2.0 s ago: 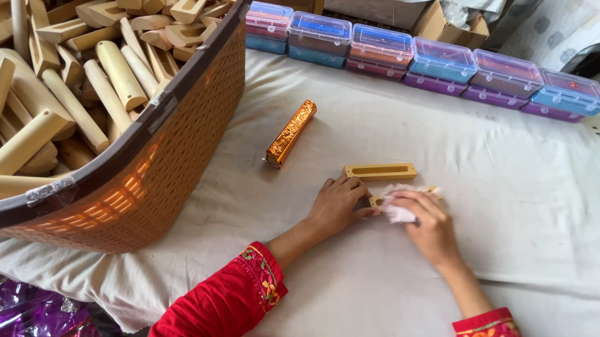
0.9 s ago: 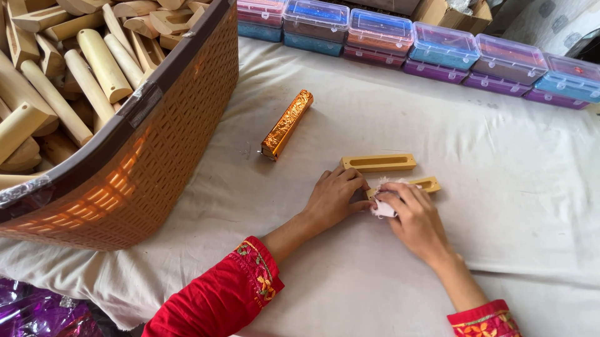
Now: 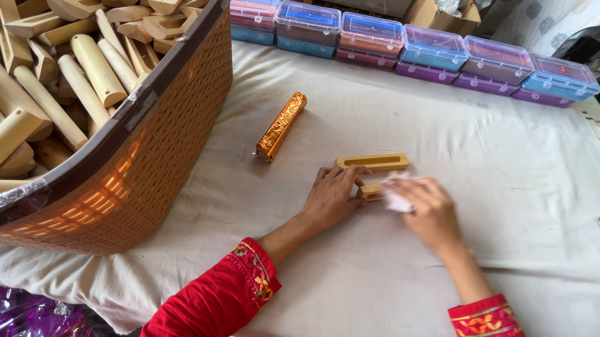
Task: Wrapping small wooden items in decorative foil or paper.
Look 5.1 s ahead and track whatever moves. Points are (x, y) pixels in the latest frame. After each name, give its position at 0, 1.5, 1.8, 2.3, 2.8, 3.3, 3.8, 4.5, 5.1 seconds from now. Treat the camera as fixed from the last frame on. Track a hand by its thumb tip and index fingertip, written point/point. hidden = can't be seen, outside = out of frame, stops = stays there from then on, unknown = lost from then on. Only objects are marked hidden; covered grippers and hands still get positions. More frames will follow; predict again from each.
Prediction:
white wiping rag: (397, 192) (394, 187) (396, 188) (403, 187) (395, 189) (400, 183) (402, 184) (380, 191) (404, 188)
left hand: (364, 204)/(365, 174) (366, 205)/(370, 160) (367, 206)/(370, 158) (370, 205)/(363, 180) (366, 203)/(359, 187) (367, 205)/(363, 189) (364, 197)/(364, 179) (374, 212)/(363, 191) (370, 207)/(365, 187)
right hand: (407, 201)/(393, 185) (395, 203)/(382, 186) (396, 204)/(386, 188) (409, 202)/(399, 190) (401, 203)/(390, 191) (409, 196)/(395, 183) (411, 196)/(401, 183) (392, 206)/(381, 193) (401, 198)/(393, 189)

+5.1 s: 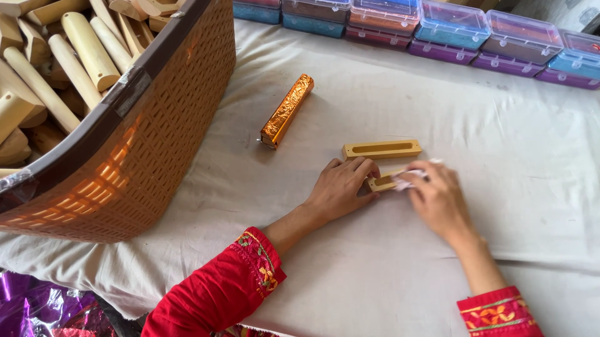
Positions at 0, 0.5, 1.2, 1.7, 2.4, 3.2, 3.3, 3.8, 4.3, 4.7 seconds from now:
slotted wooden block: (401, 179) (401, 179) (404, 181) (427, 165) (486, 169) stops
slotted wooden block: (382, 149) (382, 149) (382, 149) (380, 150) (404, 179) (407, 179) stops
white wiping rag: (412, 177) (403, 173) (427, 172) (442, 171) (400, 177) (385, 189) (389, 188) (385, 180) (390, 179) (387, 186)
left hand: (376, 196)/(372, 175) (378, 192)/(362, 180) (378, 196)/(370, 182) (366, 174)/(371, 153) (376, 198)/(374, 166) (377, 200)/(376, 168) (380, 200)/(377, 168) (377, 195)/(375, 160) (375, 193)/(366, 180) (377, 194)/(365, 180)
right hand: (409, 188)/(401, 178) (415, 185)/(397, 173) (437, 180)/(425, 167) (444, 181)/(439, 159) (412, 194)/(394, 183) (394, 195)/(388, 177) (388, 196)/(384, 176) (391, 194)/(382, 180) (395, 195)/(383, 178) (398, 193)/(391, 185)

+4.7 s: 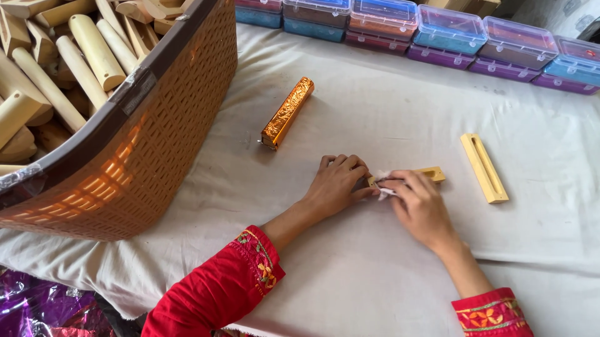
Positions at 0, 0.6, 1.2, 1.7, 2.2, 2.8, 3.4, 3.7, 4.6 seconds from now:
white wiping rag: (386, 186) (385, 177) (404, 175) (394, 183) (382, 183) (402, 172) (430, 170) (386, 182) (386, 181)
left hand: (377, 194)/(364, 180) (370, 186)/(364, 175) (371, 187)/(374, 162) (376, 196)/(377, 183) (372, 195)/(376, 161) (374, 196)/(372, 163) (376, 193)/(367, 177) stops
right hand: (397, 193)/(389, 185) (398, 193)/(382, 176) (417, 189)/(400, 174) (404, 200)/(393, 185) (388, 202)/(380, 188) (412, 190)/(402, 177) (433, 181)/(427, 169) (398, 198)/(387, 182) (397, 197)/(387, 184)

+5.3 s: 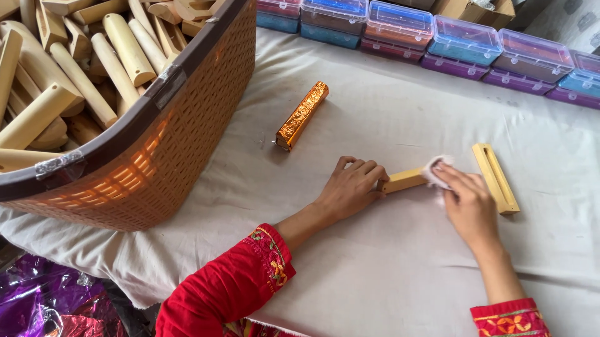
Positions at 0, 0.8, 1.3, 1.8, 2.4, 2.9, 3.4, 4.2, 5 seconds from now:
slotted wooden block: (416, 178) (422, 182) (422, 188) (418, 189) (420, 189) (422, 187) (418, 188) (415, 181) (412, 182)
white wiping rag: (438, 172) (397, 185) (408, 190) (399, 196) (393, 194) (399, 194) (409, 190) (414, 184) (424, 189)
left hand: (384, 196)/(382, 181) (380, 191)/(381, 181) (390, 204)/(389, 190) (390, 205)/(391, 177) (387, 204)/(392, 162) (390, 202)/(378, 188) (389, 203)/(376, 187) (387, 198)/(374, 182) (385, 201)/(375, 181)
right hand: (438, 192)/(428, 172) (410, 198)/(398, 182) (412, 198)/(408, 191) (408, 200)/(405, 190) (403, 206)/(390, 190) (406, 205)/(394, 190) (412, 201)/(405, 190) (426, 200)/(414, 181) (430, 202)/(421, 186)

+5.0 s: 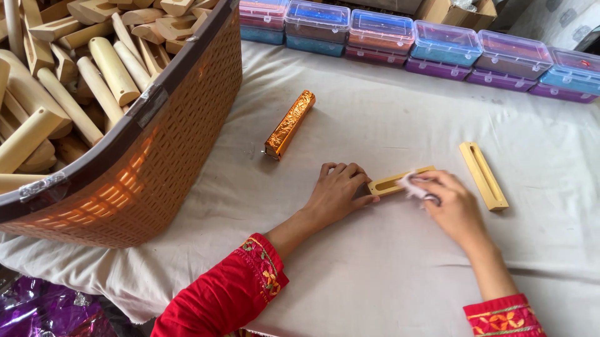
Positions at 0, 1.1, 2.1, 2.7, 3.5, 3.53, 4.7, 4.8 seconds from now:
white wiping rag: (415, 187) (428, 186) (403, 187) (394, 195) (424, 179) (425, 179) (393, 185) (389, 186)
right hand: (421, 200)/(412, 185) (431, 192)/(427, 181) (415, 195)/(401, 181) (400, 205)/(387, 187) (436, 190)/(427, 175) (432, 191)/(423, 177) (401, 201)/(389, 186) (395, 202)/(381, 186)

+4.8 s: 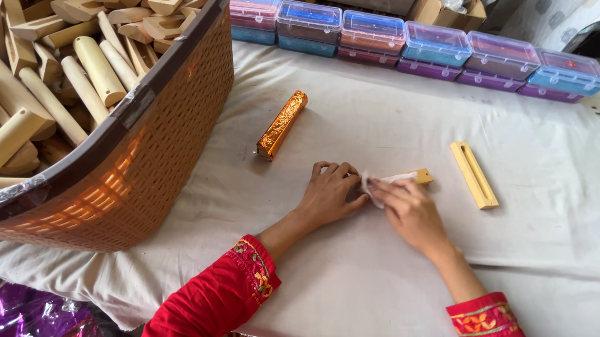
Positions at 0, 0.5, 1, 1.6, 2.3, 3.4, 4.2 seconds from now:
white wiping rag: (379, 187) (378, 186) (378, 187) (382, 182) (375, 190) (373, 189) (415, 189)
left hand: (365, 199)/(356, 186) (364, 200)/(355, 186) (361, 196)/(364, 174) (364, 194)/(361, 181) (366, 200)/(365, 180) (370, 205)/(370, 170) (367, 200)/(363, 178)
right hand: (385, 203)/(371, 188) (393, 202)/(369, 184) (381, 199)/(368, 189) (394, 197)/(384, 187) (381, 200)/(377, 187) (383, 205)/(372, 182) (420, 192)/(411, 172)

